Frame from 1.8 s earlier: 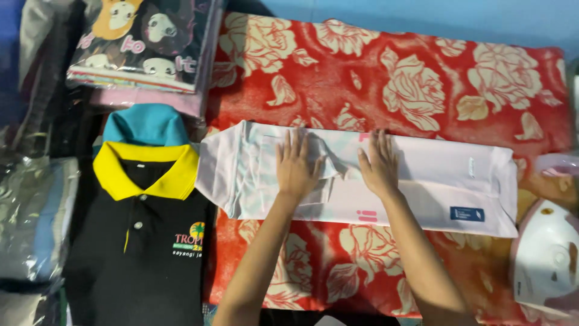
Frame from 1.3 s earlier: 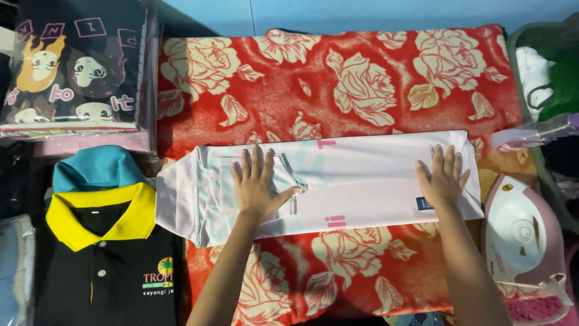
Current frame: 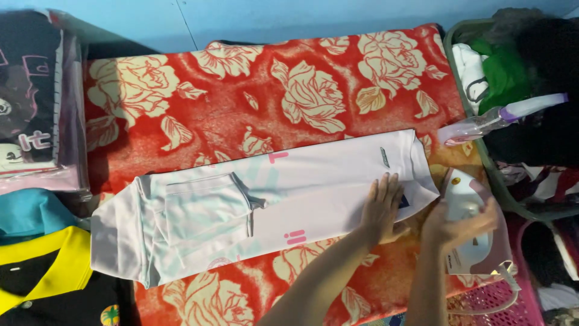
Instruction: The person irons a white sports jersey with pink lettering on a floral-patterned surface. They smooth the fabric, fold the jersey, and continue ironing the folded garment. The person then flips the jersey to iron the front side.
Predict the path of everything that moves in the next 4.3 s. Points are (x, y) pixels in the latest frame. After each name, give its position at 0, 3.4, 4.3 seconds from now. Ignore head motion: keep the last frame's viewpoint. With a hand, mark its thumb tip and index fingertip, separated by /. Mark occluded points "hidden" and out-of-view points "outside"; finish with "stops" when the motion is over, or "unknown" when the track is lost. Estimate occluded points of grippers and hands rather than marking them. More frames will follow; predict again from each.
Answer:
white and pink clothes iron: (472, 225) (299, 217) (313, 227)
right hand: (446, 205)/(483, 194) (311, 224)/(318, 209) (281, 233)/(285, 219)

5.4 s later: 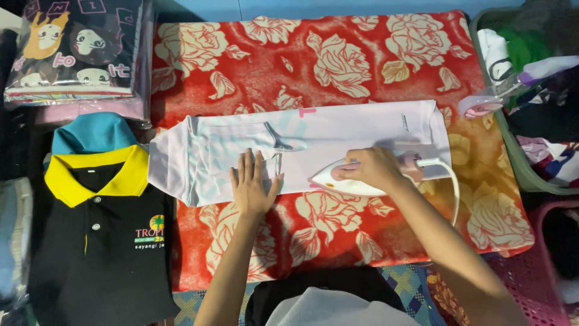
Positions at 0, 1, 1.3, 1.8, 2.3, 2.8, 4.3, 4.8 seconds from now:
white and pink clothes iron: (366, 176) (415, 173) (387, 182) (314, 195) (263, 195) (250, 203) (243, 95) (249, 105)
left hand: (281, 177)/(258, 151) (280, 175)/(258, 150) (270, 175)/(242, 153) (218, 204)/(187, 195) (176, 198)/(167, 196) (164, 209)/(150, 199) (245, 151)/(215, 134) (248, 153)/(218, 135)
right hand: (341, 174)/(349, 164) (391, 167)/(398, 158) (373, 186)/(366, 169) (291, 192)/(288, 178) (229, 198)/(229, 185) (216, 219)/(214, 206) (218, 101)/(214, 89) (224, 111)/(219, 100)

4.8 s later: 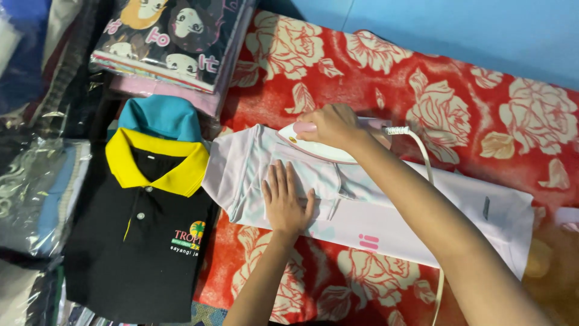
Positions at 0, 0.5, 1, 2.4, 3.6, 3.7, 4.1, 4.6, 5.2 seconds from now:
white sports jersey with pink lettering: (364, 199) (364, 199) (364, 199) (364, 207) (363, 194) (310, 186) (305, 184) (306, 188) (313, 188)
white and pink clothes iron: (333, 140) (478, 203) (573, 280) (542, 303) stops
left hand: (313, 191)/(289, 163) (315, 197)/(292, 169) (317, 199)/(293, 170) (488, 286)/(509, 241) (414, 177)/(435, 163) (311, 168)/(333, 164) (242, 170)/(269, 168) (241, 160)/(256, 165) (310, 171)/(303, 143)
right hand: (303, 137)/(302, 122) (432, 189)/(433, 166) (539, 226)/(548, 220) (519, 290)/(516, 290) (402, 203)/(414, 167) (331, 192)/(349, 159) (260, 188)/(264, 162) (262, 187)/(266, 161) (389, 155)/(399, 151)

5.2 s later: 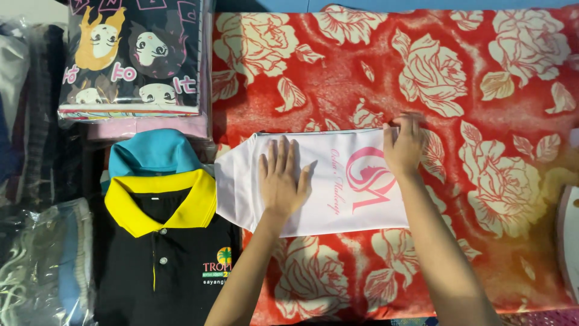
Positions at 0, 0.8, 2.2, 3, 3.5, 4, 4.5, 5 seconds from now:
white sports jersey with pink lettering: (318, 183) (318, 183) (323, 185) (395, 192) (405, 194) stops
white and pink clothes iron: (570, 240) (570, 240) (570, 240) (570, 240) (570, 240) outside (534, 224) (551, 238)
left hand: (311, 168)/(295, 141) (307, 168)/(285, 142) (397, 162)/(403, 137) (469, 151)/(475, 135) (435, 185)/(429, 157) (402, 201)/(391, 174) (392, 193)/(387, 167) (390, 189)/(384, 164)
right hand: (382, 126)/(391, 119) (370, 130)/(382, 129) (411, 213)/(421, 218) (491, 242)/(497, 241) (481, 232)/(507, 207) outside (513, 164)/(515, 148) (536, 191)/(541, 176)

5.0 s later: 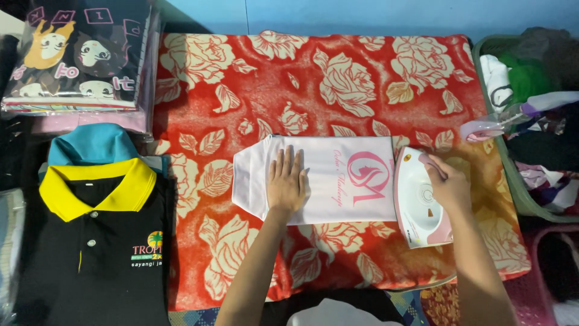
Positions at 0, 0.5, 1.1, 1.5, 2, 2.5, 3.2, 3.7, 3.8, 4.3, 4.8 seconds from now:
white sports jersey with pink lettering: (318, 179) (318, 179) (318, 179) (318, 179) (318, 179) (318, 179) (318, 181) (339, 173) (355, 158) (488, 13) (364, 137)
white and pink clothes iron: (425, 197) (398, 210) (346, 218) (370, 198) (331, 155) (407, 164) (462, 198) stops
left hand: (304, 172)/(299, 152) (300, 172)/(297, 152) (291, 174)/(293, 153) (290, 182)/(278, 161) (291, 178)/(274, 160) (293, 180)/(274, 161) (371, 154)/(374, 133) (383, 133)/(379, 115) (390, 109)/(384, 98) outside (321, 177)/(322, 177)
right hand: (423, 168)/(427, 157) (389, 203)/(394, 178) (338, 244)/(327, 231) (358, 201)/(343, 177) (318, 156)/(307, 134) (400, 157)/(392, 129) (386, 216)/(406, 214) (406, 192)/(406, 195) (420, 167)/(424, 175) (540, 42)/(560, 19) (392, 197)/(381, 192)

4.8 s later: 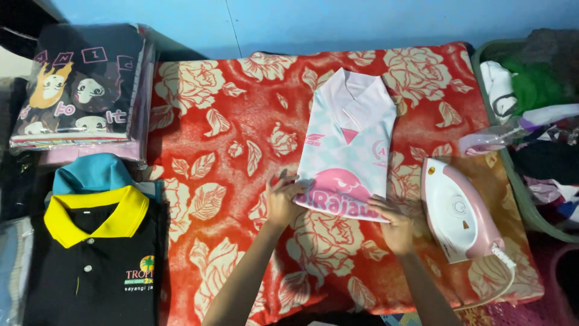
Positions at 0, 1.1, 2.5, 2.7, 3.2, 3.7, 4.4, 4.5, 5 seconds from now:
white sports jersey with pink lettering: (346, 149) (341, 183) (344, 185) (344, 180) (344, 186) (342, 191) (342, 179) stops
left hand: (304, 193)/(305, 193) (315, 190)/(312, 188) (305, 124)/(309, 129) (312, 120)/(311, 124) (303, 124)/(306, 131) (299, 121)/(303, 131) (301, 126)/(304, 122) (313, 125)/(307, 119) (310, 125)/(305, 119)
right hand: (376, 210)/(365, 206) (367, 188)/(367, 175) (390, 139)/(385, 139) (380, 133)/(383, 129) (386, 132)/(383, 135) (390, 133)/(388, 139) (377, 134)/(380, 133) (374, 133)/(379, 132) (379, 133)/(380, 129)

